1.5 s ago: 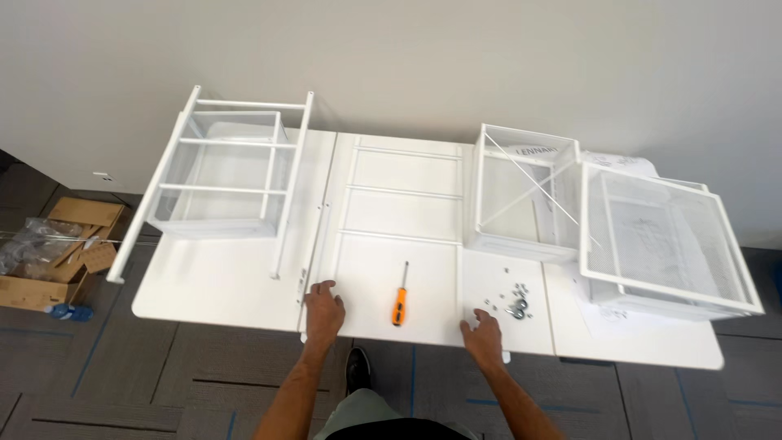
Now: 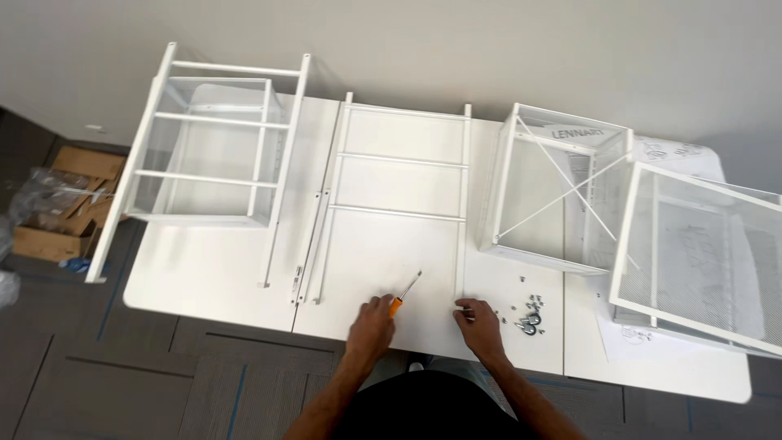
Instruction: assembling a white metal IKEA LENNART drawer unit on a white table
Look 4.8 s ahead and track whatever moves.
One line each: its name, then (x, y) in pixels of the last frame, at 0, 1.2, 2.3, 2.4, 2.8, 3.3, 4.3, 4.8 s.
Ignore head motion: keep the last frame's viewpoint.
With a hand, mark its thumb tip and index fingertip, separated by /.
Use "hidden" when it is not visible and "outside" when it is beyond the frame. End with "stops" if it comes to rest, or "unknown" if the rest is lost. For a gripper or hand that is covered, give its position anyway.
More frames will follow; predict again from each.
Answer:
orange-handled screwdriver: (398, 301) (266, 280) stops
short white metal bar: (316, 254) (316, 254) (313, 271) (316, 278) (392, 316) (406, 309) (467, 287) (490, 300)
left hand: (383, 318)/(387, 298) (308, 299)/(308, 288) (312, 322)/(305, 319) (308, 332)/(302, 327) (340, 331)/(343, 322) (355, 318)/(359, 309) (473, 277)/(477, 266) (489, 311)/(494, 299)
right hand: (457, 311)/(456, 303) (445, 342)/(452, 326) (444, 345)/(445, 332) (441, 346)/(442, 335) (446, 337)/(463, 314) (463, 327)/(471, 306) (467, 299)/(469, 291) (465, 310)/(472, 305)

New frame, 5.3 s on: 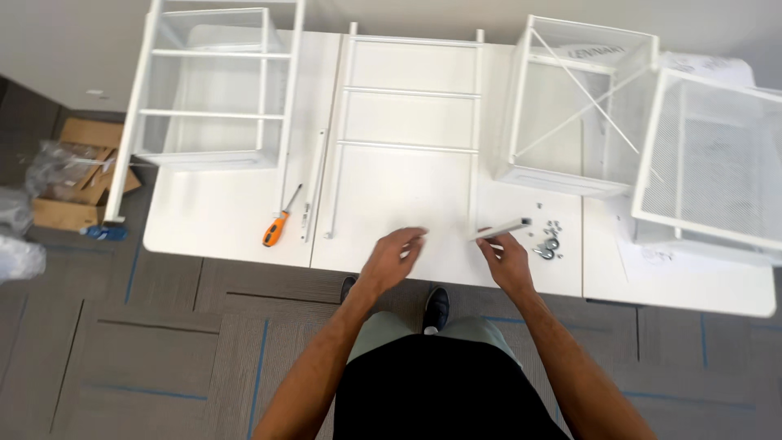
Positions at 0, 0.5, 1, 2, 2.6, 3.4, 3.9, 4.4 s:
short white metal bar: (313, 186) (313, 186) (304, 193) (305, 218) (302, 226) stops
left hand: (423, 242)/(427, 232) (313, 220)/(308, 217) (323, 242)/(314, 234) (331, 234)/(320, 226) (333, 238)/(329, 232) stops
right hand: (479, 241)/(485, 233) (479, 256)/(493, 244) (475, 251)/(506, 235) (482, 239)/(488, 231) (482, 245)/(490, 250) (483, 248)/(490, 241) stops

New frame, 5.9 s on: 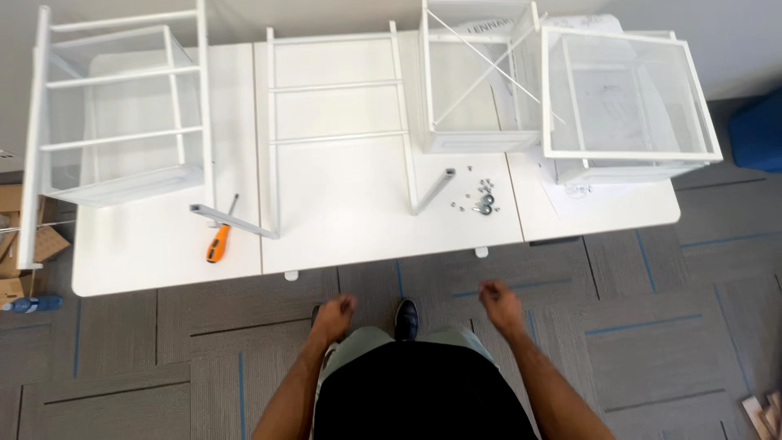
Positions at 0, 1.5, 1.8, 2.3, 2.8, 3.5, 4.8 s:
orange-handled screwdriver: (222, 231) (311, 314) (436, 272) (504, 270) (504, 285) (503, 292) (387, 425)
left hand: (352, 302)/(356, 302) (322, 321)/(314, 310) (441, 286)/(434, 282) (449, 226)/(457, 215) (449, 218)/(443, 209) (443, 216)/(444, 211) (359, 355)/(369, 346)
right hand: (479, 290)/(478, 285) (386, 321)/(387, 309) (425, 304)/(427, 279) (507, 278)/(499, 278) (505, 297)/(499, 293) (504, 305)/(499, 301) (388, 438)/(396, 407)

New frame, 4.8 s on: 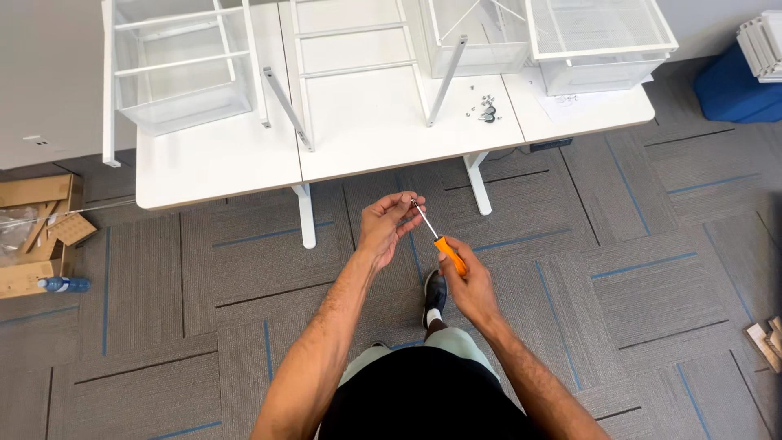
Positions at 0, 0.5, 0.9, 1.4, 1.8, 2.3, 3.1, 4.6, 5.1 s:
orange-handled screwdriver: (440, 242) (451, 225) (468, 189) (470, 176) (444, 177) (440, 158) (436, 157) (438, 166) (438, 169)
left hand: (409, 195)/(416, 194) (426, 180)/(434, 181) (456, 146)/(462, 148) (433, 128)/(425, 120) (438, 95)/(436, 92) (436, 92)/(435, 90) (436, 93)/(435, 90) (444, 102)/(433, 107) (450, 99)/(436, 103)
right hand: (441, 254)/(443, 241) (455, 234)/(450, 225) (469, 202)/(463, 195) (472, 188)/(467, 183) (445, 186)/(446, 185) (441, 166)/(441, 167) (435, 164)/(435, 166) (446, 172)/(438, 173) (449, 175)/(437, 179)

